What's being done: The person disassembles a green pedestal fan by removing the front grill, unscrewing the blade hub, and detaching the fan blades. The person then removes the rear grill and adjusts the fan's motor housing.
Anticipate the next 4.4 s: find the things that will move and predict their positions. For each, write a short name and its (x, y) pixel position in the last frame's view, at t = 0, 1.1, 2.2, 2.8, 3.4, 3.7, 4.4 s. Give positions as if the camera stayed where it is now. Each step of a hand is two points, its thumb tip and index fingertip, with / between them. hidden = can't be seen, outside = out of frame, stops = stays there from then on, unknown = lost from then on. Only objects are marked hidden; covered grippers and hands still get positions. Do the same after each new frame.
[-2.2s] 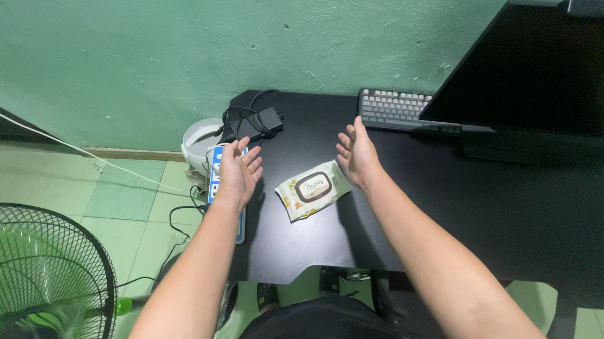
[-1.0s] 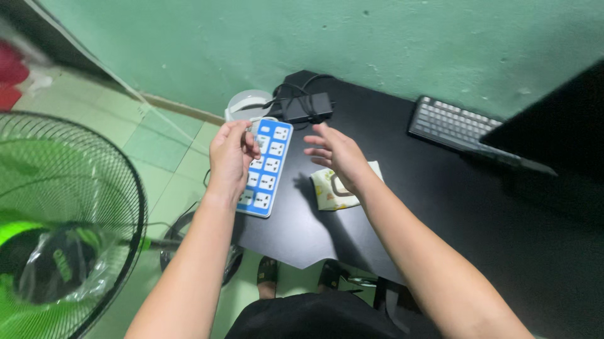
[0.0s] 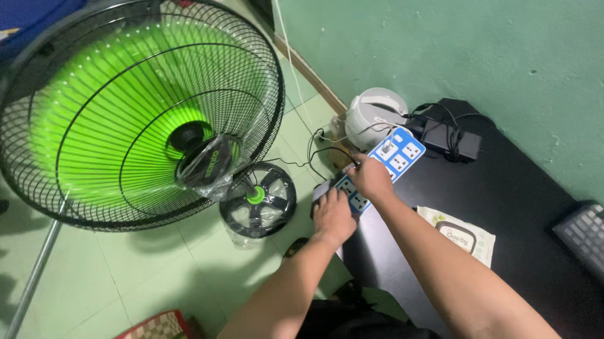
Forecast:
black wire front fan grill: (165, 130) (165, 130) (165, 130) (165, 130) (178, 129) (178, 132) (208, 128)
green and black pedestal fan body with rear grill: (170, 122) (170, 122) (170, 122) (170, 122) (182, 122) (179, 125) (206, 122)
black power plug with cord: (357, 163) (371, 154) (392, 185) stops
left hand: (350, 216)/(343, 194) (360, 228)/(358, 213) (197, 192)/(197, 183) (122, 169)/(53, 178) (52, 133)/(36, 135) (38, 111)/(23, 110) (80, 45)/(74, 54)
right hand: (346, 169)/(354, 157) (364, 158)/(369, 154) (317, 154)/(317, 143) (243, 88)/(262, 54) (236, 58)/(252, 35) (279, 47)/(277, 54) (313, 123)/(297, 124)

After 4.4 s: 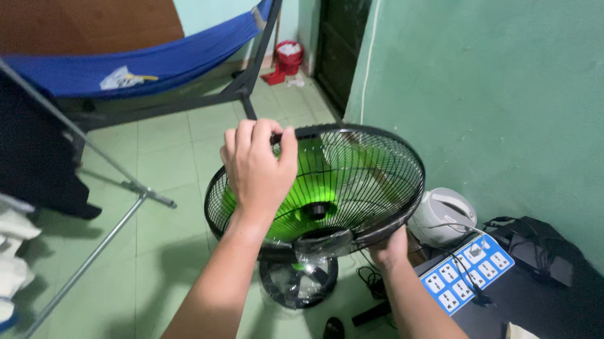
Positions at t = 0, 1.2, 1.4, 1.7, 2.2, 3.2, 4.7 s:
black wire front fan grill: (317, 200) (311, 198) (309, 202) (312, 205) (313, 204) (302, 204) (319, 205)
left hand: (290, 133)/(280, 136) (194, 184)/(201, 189) (195, 187)/(204, 192) (196, 187)/(206, 194) (199, 178)/(207, 190) (271, 138)/(264, 141) (296, 118)/(288, 131)
right hand: (396, 212)/(380, 209) (422, 138)/(417, 159) (418, 140)/(417, 162) (421, 145)/(419, 165) (382, 126)/(398, 139) (353, 117)/(365, 123) (371, 233)/(361, 225)

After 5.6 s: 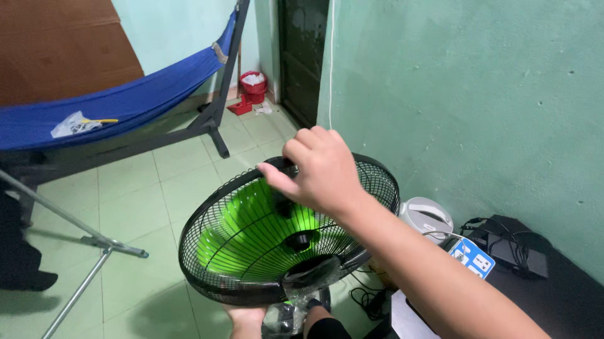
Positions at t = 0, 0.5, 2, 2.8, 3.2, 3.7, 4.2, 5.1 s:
black wire front fan grill: (294, 235) (297, 232) (301, 232) (297, 230) (304, 227) stops
green and black pedestal fan body with rear grill: (294, 224) (297, 221) (300, 221) (294, 218) (301, 215) (299, 215) (300, 211) (300, 216)
left hand: (221, 273)/(237, 251) (227, 279)/(235, 255) (172, 269)/(189, 265) (173, 227)/(182, 231) (200, 232)/(192, 227) (197, 234)/(189, 221) (328, 150)/(300, 146) (318, 161)/(294, 154)
right hand: (264, 169)/(294, 162) (265, 157)/(291, 156) (391, 157)/(394, 163) (404, 155)/(398, 170) (403, 206)/(386, 208) (398, 213)/(388, 213) (354, 255)/(334, 249) (347, 259)/(330, 249)

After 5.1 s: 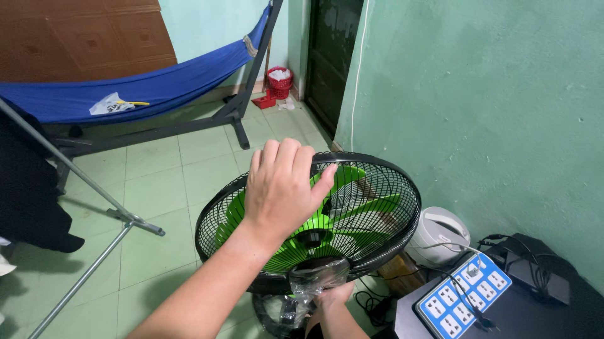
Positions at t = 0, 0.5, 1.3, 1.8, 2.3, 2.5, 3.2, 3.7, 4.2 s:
black wire front fan grill: (311, 229) (310, 240) (309, 230) (303, 220) (302, 223) (305, 224) (298, 231) stops
left hand: (332, 169)/(308, 159) (344, 185)/(310, 174) (375, 185)/(343, 150) (321, 175)/(303, 133) (186, 246)/(205, 236) (182, 249)/(195, 242) (180, 244)/(194, 235) (178, 240)/(191, 235) (182, 243)/(195, 231)
right hand: (352, 267)/(335, 256) (350, 272)/(336, 264) (363, 267)/(344, 249) (379, 256)/(359, 244) (416, 176)/(411, 182) (426, 179)/(418, 192) (408, 208)/(420, 210) (404, 218)/(418, 221) (407, 209)/(413, 224)

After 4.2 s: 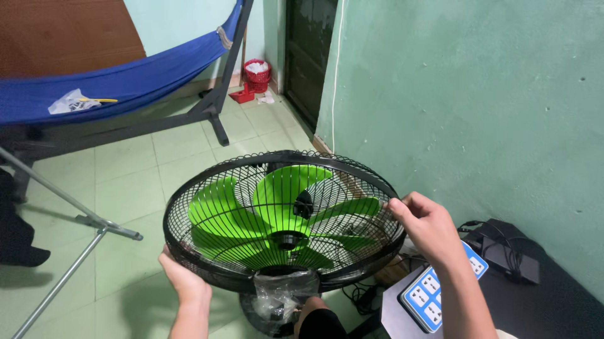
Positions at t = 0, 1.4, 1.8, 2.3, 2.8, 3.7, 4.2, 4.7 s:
black wire front fan grill: (285, 231) (280, 229) (288, 273) outside outside outside outside outside
left hand: (162, 251)/(176, 237) (201, 280)/(213, 267) (198, 290)/(217, 274) (209, 298)/(209, 322) (250, 271)/(245, 296) (276, 305)/(300, 303) (311, 311)/(319, 296) outside/(412, 327)
right hand: (392, 203)/(398, 218) (411, 185)/(397, 178) (319, 192)/(324, 188) (337, 301)/(324, 268) (300, 296)/(311, 259) (322, 290)/(329, 279) (341, 281)/(346, 263) (427, 328)/(417, 308)

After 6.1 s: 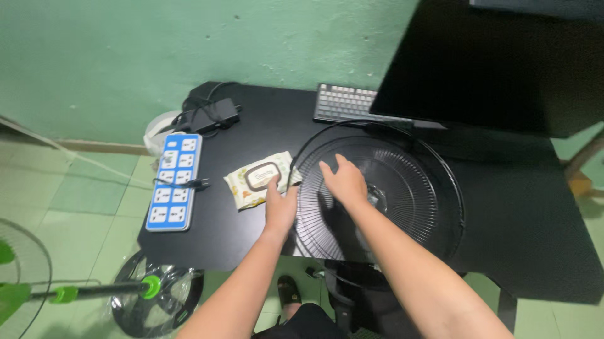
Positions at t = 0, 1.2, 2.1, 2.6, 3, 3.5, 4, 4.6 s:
green and black pedestal fan body with rear grill: (19, 287) (19, 287) (19, 287) outside outside outside outside outside
green fan blade propeller: (8, 282) outside outside outside outside outside outside outside
left hand: (294, 187)/(278, 174) outside outside outside outside outside outside outside
right hand: (323, 164)/(340, 155) outside outside outside outside outside outside/(3, 269) outside/(15, 253)

